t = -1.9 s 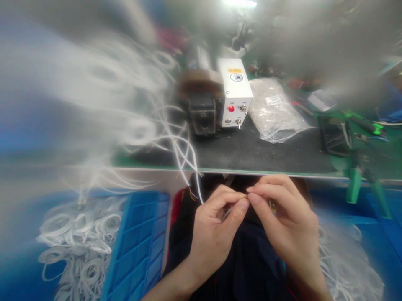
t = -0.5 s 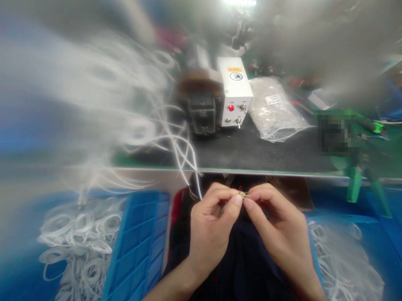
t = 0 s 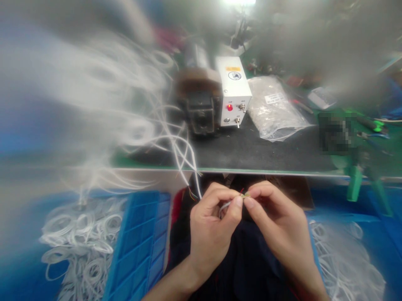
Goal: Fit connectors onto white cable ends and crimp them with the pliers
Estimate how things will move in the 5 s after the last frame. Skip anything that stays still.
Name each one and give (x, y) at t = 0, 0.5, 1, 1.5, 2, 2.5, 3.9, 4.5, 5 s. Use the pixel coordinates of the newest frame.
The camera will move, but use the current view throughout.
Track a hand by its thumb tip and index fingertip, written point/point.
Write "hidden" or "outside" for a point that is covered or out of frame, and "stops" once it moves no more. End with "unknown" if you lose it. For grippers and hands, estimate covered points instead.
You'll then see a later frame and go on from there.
white cable: (224, 207) (224, 208) (224, 207) (224, 207) (225, 207) (226, 207) (232, 208) (230, 206) (235, 211)
left hand: (239, 198)/(243, 204) (240, 198)/(246, 203) (240, 196)/(244, 201) (240, 198)/(243, 203) (240, 197)/(243, 202) (242, 200)/(246, 203) (248, 205)/(253, 209) (244, 203)/(249, 208) (248, 211)/(253, 212)
right hand: (246, 199)/(247, 199) (247, 195)/(247, 200) (246, 196)/(245, 201) (247, 199)/(246, 205) (247, 200)/(247, 205) (251, 198)/(251, 204) (257, 199)/(257, 207) (252, 198)/(253, 205) (257, 202)/(258, 212)

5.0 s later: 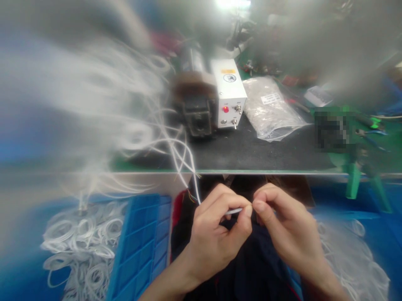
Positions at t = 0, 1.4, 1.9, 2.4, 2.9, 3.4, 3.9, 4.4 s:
white cable: (233, 212) (229, 208) (232, 209) (236, 208) (234, 207) (234, 207) (234, 207) (245, 202)
left hand: (247, 211)/(252, 212) (245, 200)/(248, 208) (251, 202)/(254, 210) (252, 203)/(257, 209) (249, 201)/(253, 209) (250, 201)/(254, 210) (252, 201)/(255, 209) (260, 201)/(264, 208)
right hand: (255, 202)/(256, 212) (252, 200)/(254, 209) (254, 199)/(254, 204) (257, 196)/(258, 206) (254, 196)/(255, 206) (256, 196)/(257, 207) (258, 195)/(259, 206) (267, 193)/(268, 204)

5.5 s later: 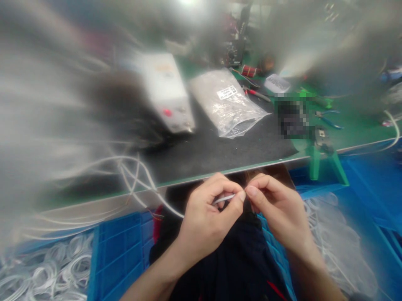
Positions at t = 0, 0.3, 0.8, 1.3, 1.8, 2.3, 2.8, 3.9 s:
white cable: (224, 198) (234, 196) (236, 196) (243, 188) (242, 183) stops
green-handled crimping pliers: (322, 146) (322, 146) (322, 146) (322, 146) (365, 166) (274, 180) (268, 180) (269, 180)
left hand: (239, 194)/(243, 202) (251, 192)/(255, 201) (253, 191)/(256, 199) (260, 185)/(263, 195) (259, 180)/(262, 188) (261, 182)/(264, 192) (255, 183)/(261, 189) (256, 183)/(261, 190)
right hand: (247, 187)/(250, 200) (257, 186)/(258, 197) (259, 185)/(261, 198) (307, 165)/(329, 158) (362, 189)/(321, 170) (267, 222)/(257, 200) (255, 210)/(255, 204) (258, 210)/(257, 203)

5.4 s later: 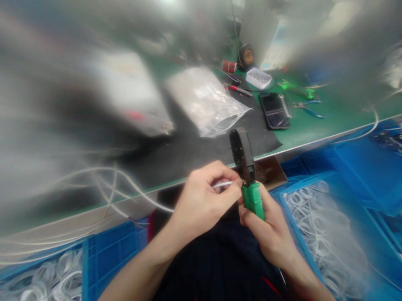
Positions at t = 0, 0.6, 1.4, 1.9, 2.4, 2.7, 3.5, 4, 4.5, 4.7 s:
white cable: (222, 184) (223, 185) (187, 198) (153, 211) (148, 214) (153, 217) (155, 219) (160, 221) (164, 228) (163, 229)
green-handled crimping pliers: (248, 179) (248, 180) (281, 154) (302, 138) (296, 140) stops
clear plastic connector: hidden hidden hidden hidden hidden hidden hidden (205, 177) (190, 206) (190, 208)
left hand: (235, 184)/(240, 189) (236, 183)/(241, 189) (206, 186)/(209, 195) (170, 198)/(172, 211) (167, 200)/(169, 212) (173, 203)/(175, 212) (172, 204)/(175, 214) (178, 205)/(180, 215) (182, 212)/(185, 221) (182, 212)/(185, 221)

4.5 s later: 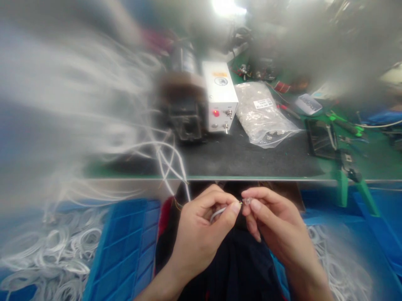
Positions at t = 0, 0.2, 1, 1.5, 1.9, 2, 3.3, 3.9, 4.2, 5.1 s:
white cable: (218, 213) (218, 214) (218, 224) (217, 229) (214, 231) (214, 231) (210, 201) (200, 195) (196, 179) (198, 176)
clear plastic connector: (247, 201) (245, 204) (243, 214) (243, 219) (241, 220) (239, 219) (205, 159) (195, 161) (186, 143) (185, 140)
left hand: (236, 204)/(239, 214) (237, 205)/(239, 214) (238, 217)/(241, 223) (237, 222)/(243, 226) (238, 223)/(240, 224) (238, 222)/(240, 224) (201, 160)/(206, 153) (191, 161)/(193, 154) (172, 167)/(168, 158) (169, 171)/(168, 168)
right hand: (249, 202)/(242, 195) (248, 205)/(241, 198) (246, 214)/(237, 202) (246, 222)/(239, 209) (244, 220)/(237, 215) (244, 219)/(236, 214) (208, 185)/(204, 200) (195, 175)/(194, 188) (188, 155)/(185, 162) (186, 151)/(185, 156)

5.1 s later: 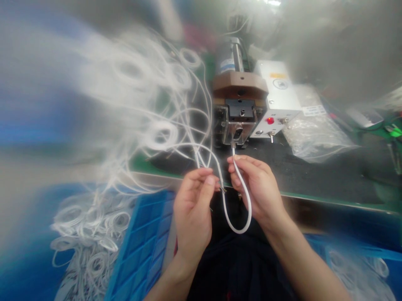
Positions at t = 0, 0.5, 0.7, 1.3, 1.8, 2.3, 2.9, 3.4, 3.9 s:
white cable: (244, 186) (246, 179) (245, 179) (247, 184) (258, 225) (259, 215) (265, 220) (272, 227) (275, 229)
clear plastic connector: (233, 145) (234, 143) (233, 144) (233, 144) (243, 183) (250, 196) (260, 203) (267, 209) (268, 211)
left hand: (213, 176)/(210, 172) (213, 176)/(210, 171) (213, 176)/(210, 171) (214, 181)/(210, 175) (235, 188)/(235, 177) (245, 197)/(248, 190) (254, 202)/(259, 198) (261, 208)/(266, 203) (264, 210)/(268, 205)
right hand: (232, 157)/(230, 161) (231, 150)/(228, 154) (230, 149)/(228, 152) (231, 157)/(230, 162) (247, 201)/(248, 214) (253, 213)/(259, 228) (261, 224)/(266, 240) (268, 229)/(275, 246) (270, 232)/(276, 248)

